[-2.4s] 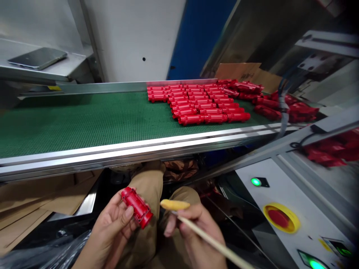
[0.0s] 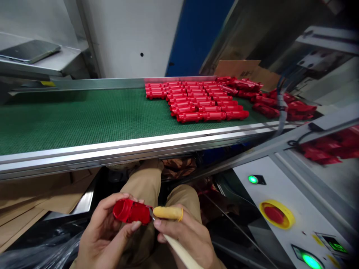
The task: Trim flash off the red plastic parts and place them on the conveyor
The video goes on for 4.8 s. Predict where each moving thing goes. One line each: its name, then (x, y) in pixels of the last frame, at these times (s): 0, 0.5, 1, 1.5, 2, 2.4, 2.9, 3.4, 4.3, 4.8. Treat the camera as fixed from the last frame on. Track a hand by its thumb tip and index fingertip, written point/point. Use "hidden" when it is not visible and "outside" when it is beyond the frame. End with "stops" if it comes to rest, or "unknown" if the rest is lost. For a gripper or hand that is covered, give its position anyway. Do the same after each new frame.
red plastic part: (132, 211) (134, 210) (144, 216) (143, 217) (141, 216) (145, 223) (145, 224) (139, 218) stops
cream utility knife: (182, 247) (186, 247) (183, 238) (178, 240) (176, 243) (202, 241) (197, 240) (206, 239) (168, 248) (208, 226)
left hand: (142, 216)/(127, 197) (141, 215)/(129, 193) (144, 214)/(139, 196) (143, 218)/(136, 198) (143, 216)/(135, 198) (145, 219)/(142, 195) (145, 223)/(144, 198) (141, 217)/(139, 194) (143, 219)/(136, 197) (138, 213)/(131, 194)

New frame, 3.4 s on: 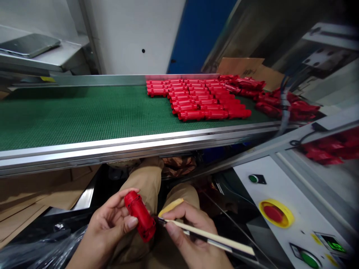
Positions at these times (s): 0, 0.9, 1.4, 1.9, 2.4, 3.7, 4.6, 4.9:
red plastic part: (140, 215) (139, 213) (139, 213) (141, 213) (141, 214) (128, 238) (130, 236) (139, 217)
cream utility knife: (206, 237) (169, 245) (209, 224) (194, 242) (177, 241) (184, 207) (192, 205) (207, 239)
left hand: (142, 214)/(139, 191) (143, 217)/(136, 195) (139, 211)/(132, 191) (140, 211)/(135, 191) (141, 212)/(138, 191) (139, 217)/(148, 217) (138, 214)/(146, 214) (137, 206)/(134, 197)
right hand: (167, 222)/(164, 221) (153, 231)/(146, 222) (189, 222)/(180, 216) (168, 223)/(163, 214) (155, 227)/(150, 216) (152, 228)/(151, 233) (161, 225)/(158, 230) (169, 213)/(164, 209)

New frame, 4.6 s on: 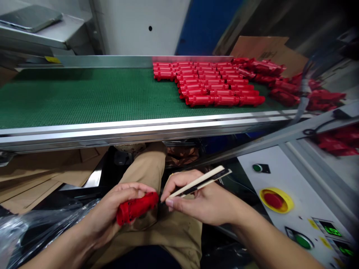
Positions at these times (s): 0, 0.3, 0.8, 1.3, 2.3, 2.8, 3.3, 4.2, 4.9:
red plastic part: (137, 208) (146, 192) (152, 199) (151, 198) (153, 198) (152, 198) (149, 192) (154, 192) (152, 197)
cream utility knife: (197, 184) (211, 212) (197, 219) (194, 221) (198, 221) (195, 222) (186, 221) (195, 222) (193, 227)
left hand: (145, 190)/(153, 191) (144, 182)/(142, 175) (150, 189)/(146, 181) (149, 190)/(145, 181) (149, 190)/(146, 180) (148, 189)/(146, 179) (149, 188)/(142, 179) (146, 191)/(148, 183) (148, 194)/(149, 189)
right hand: (167, 199)/(164, 203) (175, 190)/(171, 185) (167, 196)/(163, 190) (167, 200)/(161, 192) (168, 203)/(165, 194) (166, 203)/(164, 193) (162, 200)/(159, 190) (164, 203)/(159, 194) (164, 205)/(157, 202)

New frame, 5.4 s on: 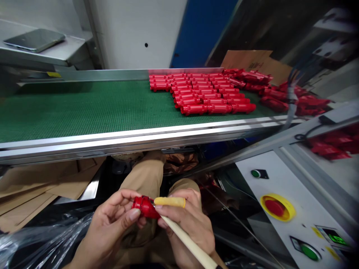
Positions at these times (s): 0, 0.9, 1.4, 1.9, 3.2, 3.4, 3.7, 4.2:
red plastic part: (147, 208) (143, 211) (157, 217) (146, 209) (134, 215) (135, 216) (136, 217) (138, 207)
cream utility knife: (188, 241) (172, 247) (200, 203) (193, 206) (183, 253) (180, 253) (181, 249) (207, 215)
left hand: (142, 207)/(142, 199) (143, 208)/(143, 206) (139, 209)/(146, 202) (142, 215)/(140, 195) (146, 217)/(142, 204) (144, 219)/(143, 206) (146, 219)/(145, 207) (142, 210)/(137, 184)
right hand: (163, 218)/(156, 214) (157, 222)/(149, 218) (187, 205)/(180, 201) (167, 203)/(168, 213) (172, 242)/(159, 227) (167, 244)/(154, 231) (166, 237)/(155, 231) (176, 213)/(173, 210)

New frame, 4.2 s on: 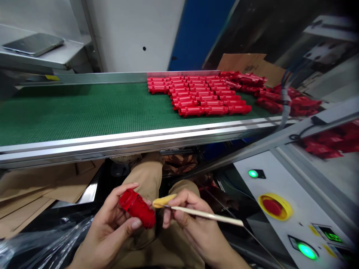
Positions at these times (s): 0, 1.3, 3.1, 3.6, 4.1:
red plastic part: (137, 208) (140, 204) (159, 91) stops
cream utility knife: (205, 215) (176, 253) hidden hidden (319, 226)
red plastic part: (269, 106) (269, 106) (269, 106) (264, 101) (227, 175)
left hand: (141, 212)/(136, 186) (139, 196)/(142, 182) (164, 94)/(164, 91) (285, 106)/(286, 101) (236, 170)/(267, 164)
right hand: (175, 214)/(172, 211) (156, 248)/(146, 239) unknown

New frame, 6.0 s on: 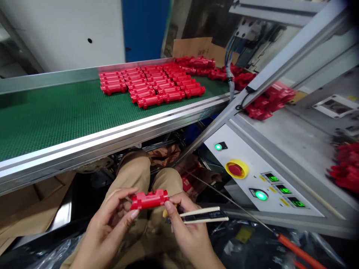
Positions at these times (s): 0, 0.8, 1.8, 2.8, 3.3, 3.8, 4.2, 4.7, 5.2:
cream utility knife: (199, 216) (184, 232) (182, 232) (167, 237) (173, 236) (173, 236) (179, 236) (195, 234) (182, 231)
red plastic part: (150, 200) (133, 222) (130, 229) (132, 211) (134, 214) (134, 216) (134, 216) (134, 215) (130, 219)
left hand: (141, 207)/(138, 193) (136, 203)/(148, 205) (135, 205)/(146, 219) (136, 213)/(132, 203) (133, 209)/(138, 201) (132, 209)/(138, 201) (132, 210)/(139, 202) (135, 207)/(141, 203) (129, 201)/(141, 204)
right hand: (167, 203)/(165, 213) (157, 221)/(153, 211) (148, 226)/(148, 220) (152, 224)/(151, 217) (146, 227)/(145, 217) (145, 226)/(144, 217) (150, 226)/(149, 221) (166, 234)/(163, 225) (150, 221)/(149, 214)

